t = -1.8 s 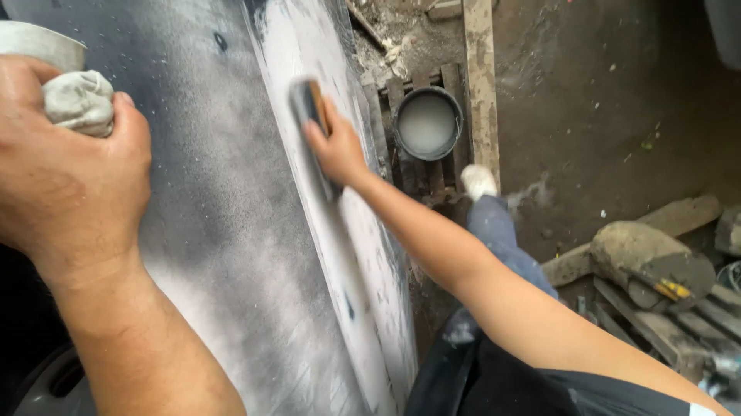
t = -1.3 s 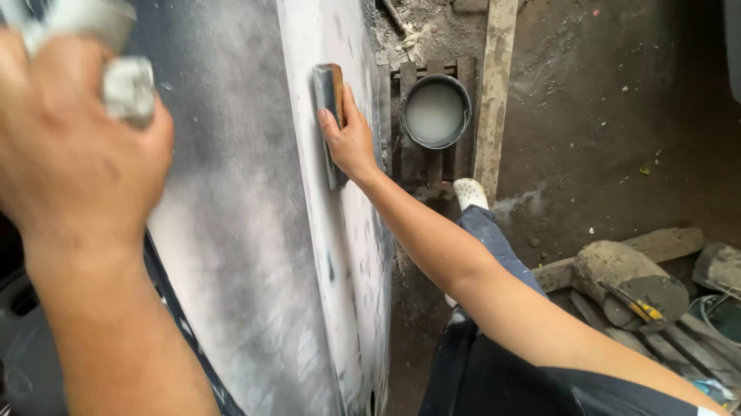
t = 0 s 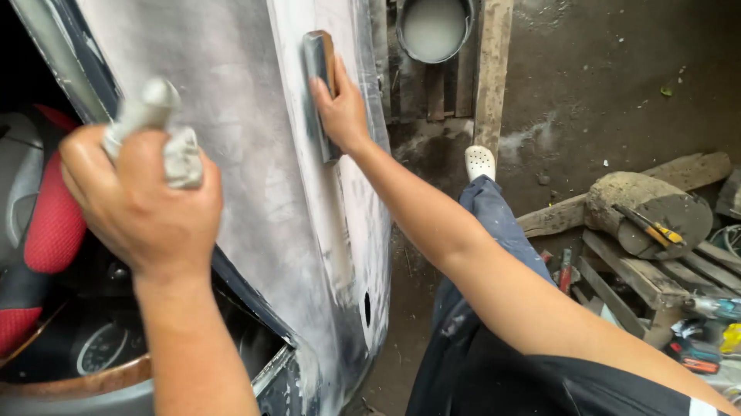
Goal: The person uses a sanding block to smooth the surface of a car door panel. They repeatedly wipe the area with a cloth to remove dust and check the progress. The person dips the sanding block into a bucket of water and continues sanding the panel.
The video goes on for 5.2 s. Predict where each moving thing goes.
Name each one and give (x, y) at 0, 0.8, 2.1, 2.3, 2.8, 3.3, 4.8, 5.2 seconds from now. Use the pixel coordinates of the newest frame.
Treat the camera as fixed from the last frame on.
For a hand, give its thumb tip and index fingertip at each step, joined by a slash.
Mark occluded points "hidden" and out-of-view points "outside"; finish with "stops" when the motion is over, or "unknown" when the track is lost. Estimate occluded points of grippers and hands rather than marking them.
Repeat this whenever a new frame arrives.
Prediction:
sanding block: (321, 92) (328, 197) (338, 221) (333, 250) (326, 270) (327, 259) (340, 221) (345, 228)
off-white cloth: (160, 139) (161, 149) (169, 165) (171, 150) (160, 154) (163, 154) hidden hidden
left hand: (165, 164)/(164, 151) (187, 168)/(168, 162) (188, 170)/(163, 171) (185, 162)/(165, 161) (181, 170)/(163, 171) (186, 170)/(166, 167) (197, 165)/(186, 179) (194, 166)/(195, 172)
right hand: (312, 102)/(322, 79) (324, 185)/(336, 154) (332, 212)/(347, 178) (330, 239)/(344, 204) (322, 254)/(340, 224) (323, 243)/(335, 208) (336, 215)/(343, 186) (339, 227)/(353, 200)

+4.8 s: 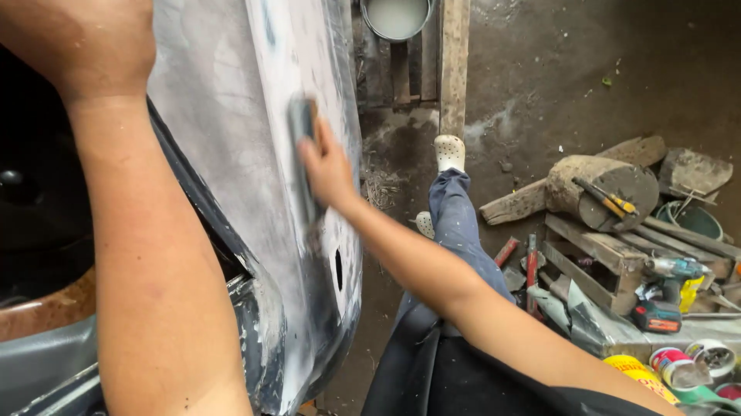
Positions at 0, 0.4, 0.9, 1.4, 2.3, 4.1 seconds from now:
sanding block: (306, 158) (311, 164) (309, 192) (303, 262) (306, 261) outside
left hand: outside/(97, 5) outside/(112, 9) unknown
right hand: (300, 145)/(308, 121) (304, 160)/(319, 134) (308, 199)/(319, 171) (300, 239)/(314, 204) (297, 234)/(307, 197) outside

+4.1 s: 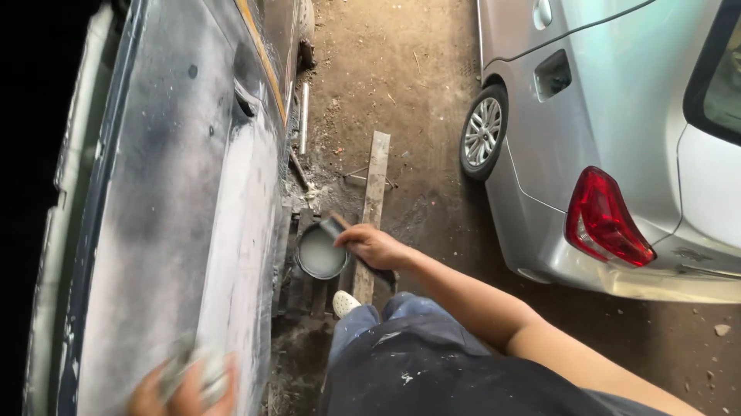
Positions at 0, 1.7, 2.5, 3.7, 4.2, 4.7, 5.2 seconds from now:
sanding block: (357, 246) (357, 226) (339, 188) hidden hidden hidden (327, 245)
off-white cloth: (195, 372) (318, 250) (321, 225) hidden hidden (322, 253) hidden
left hand: (257, 343)/(218, 335) (506, 415)/(491, 413) (393, 237)/(401, 244) (322, 247)/(312, 257) (308, 260)/(303, 267) (308, 259)/(310, 262) (318, 259)/(323, 256)
right hand: (349, 251)/(337, 243) (317, 252)/(316, 240) (327, 222)/(320, 219) (317, 246)/(301, 246) (311, 252)/(302, 250) (310, 250)/(312, 250) (313, 251)/(315, 250)

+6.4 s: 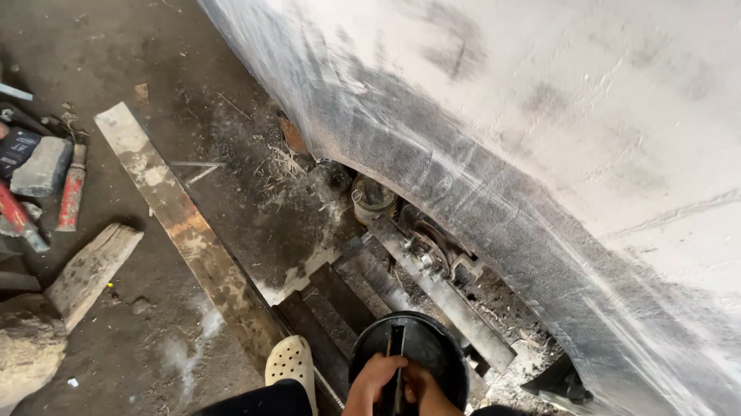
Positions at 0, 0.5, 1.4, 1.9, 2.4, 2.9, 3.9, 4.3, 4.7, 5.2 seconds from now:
sanding block: (396, 361) (412, 360) outside outside outside hidden outside outside outside outside
left hand: (404, 359)/(404, 368) (426, 336)/(425, 347) outside outside outside outside outside outside outside outside

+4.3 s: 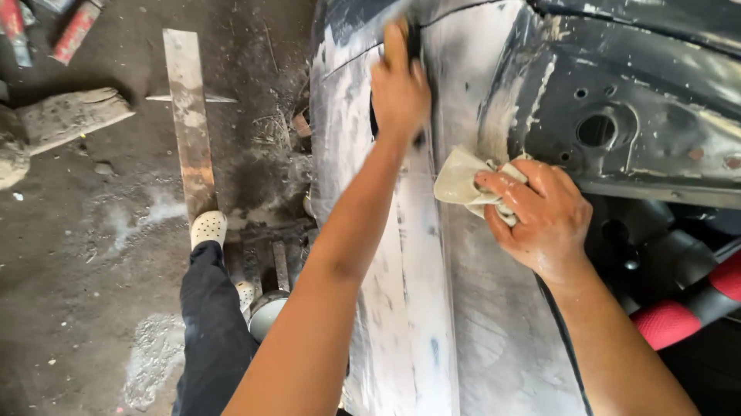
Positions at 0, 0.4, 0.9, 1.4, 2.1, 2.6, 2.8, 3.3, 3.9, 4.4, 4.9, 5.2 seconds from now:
sanding block: (405, 67) (409, 82) (406, 49) (408, 93) (410, 104) (414, 66) (417, 107) (405, 47) (423, 174) (410, 136) (399, 79) (426, 142)
off-white cloth: (470, 184) (466, 181) (468, 186) (470, 179) (503, 161) (491, 54) (474, 78) (472, 62) (462, 72) stops
left hand: (417, 83)/(392, 44) (424, 96)/(402, 57) (422, 67)/(397, 25) (416, 84)/(391, 42) (420, 112)/(397, 70) (425, 73)/(403, 25) (423, 104)/(404, 55) (413, 57)/(388, 11) (415, 129)/(396, 85) (414, 115)/(388, 75) (409, 78)/(388, 43) (422, 120)/(399, 84)
right hand: (491, 203)/(481, 178) (488, 201)/(479, 175) (490, 204)/(481, 177) (491, 202)/(482, 173) (525, 170)/(512, 148) (479, 120)/(476, 74) (480, 109)/(479, 94) (472, 107)/(468, 78) (460, 104)/(459, 78) stops

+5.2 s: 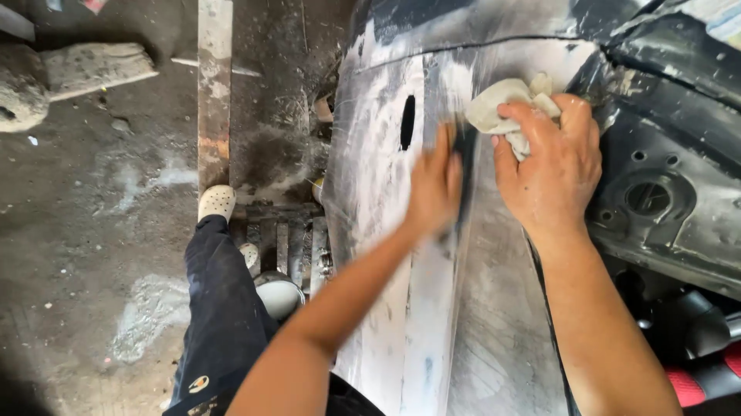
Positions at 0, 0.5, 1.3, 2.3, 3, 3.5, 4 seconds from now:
sanding block: (454, 171) (436, 87) (440, 93) (458, 75) (448, 56) (442, 66) (449, 144)
left hand: (454, 148)/(436, 108) (448, 84)/(427, 47) (446, 102)/(426, 57) (471, 78)/(450, 31) (464, 61)/(443, 19) (455, 74)/(431, 27) (462, 122)/(445, 76)
right hand: (503, 143)/(506, 117) (497, 149)/(500, 124) (490, 147)/(497, 121) (493, 140)/(501, 115) stops

